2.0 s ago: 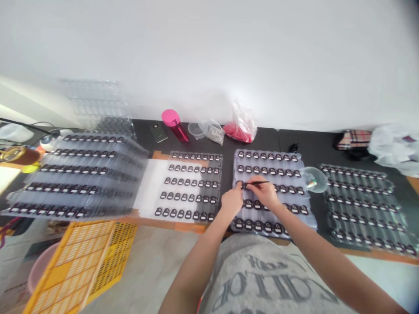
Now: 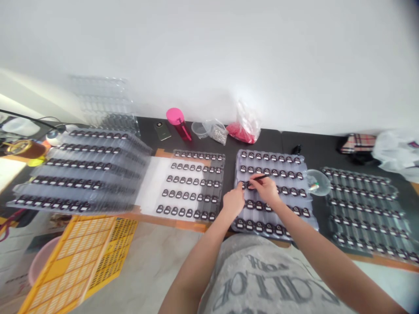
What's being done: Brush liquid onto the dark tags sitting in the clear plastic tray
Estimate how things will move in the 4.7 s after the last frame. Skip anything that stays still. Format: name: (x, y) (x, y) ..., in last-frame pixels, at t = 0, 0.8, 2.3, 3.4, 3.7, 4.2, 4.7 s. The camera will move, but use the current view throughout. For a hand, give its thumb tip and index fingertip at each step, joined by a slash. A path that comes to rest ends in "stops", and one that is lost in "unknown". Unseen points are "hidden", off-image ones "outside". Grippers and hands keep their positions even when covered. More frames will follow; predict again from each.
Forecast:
thin black brush: (259, 178) (260, 180) (257, 181) (260, 182) (279, 183) (299, 201) (318, 208)
right hand: (251, 180)/(251, 179) (251, 182)/(252, 181) (250, 183)/(250, 182) (252, 184)/(252, 181) (266, 185)/(266, 182) (289, 201)/(289, 197) (303, 207)/(302, 202)

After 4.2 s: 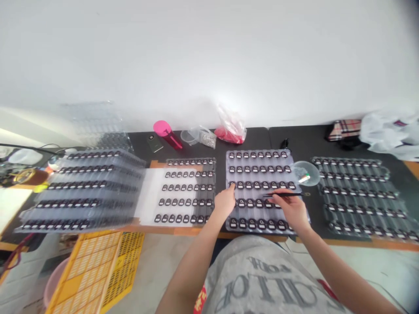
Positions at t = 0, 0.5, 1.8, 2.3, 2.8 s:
thin black brush: (283, 194) (303, 199) (302, 205) hidden hidden
left hand: (234, 191)/(234, 185) (232, 191)/(229, 183) (311, 198)/(313, 194) (262, 221)/(267, 233) (207, 247)/(210, 265)
right hand: (275, 196)/(275, 192) (288, 200)/(289, 195) (306, 210)/(303, 206) unknown

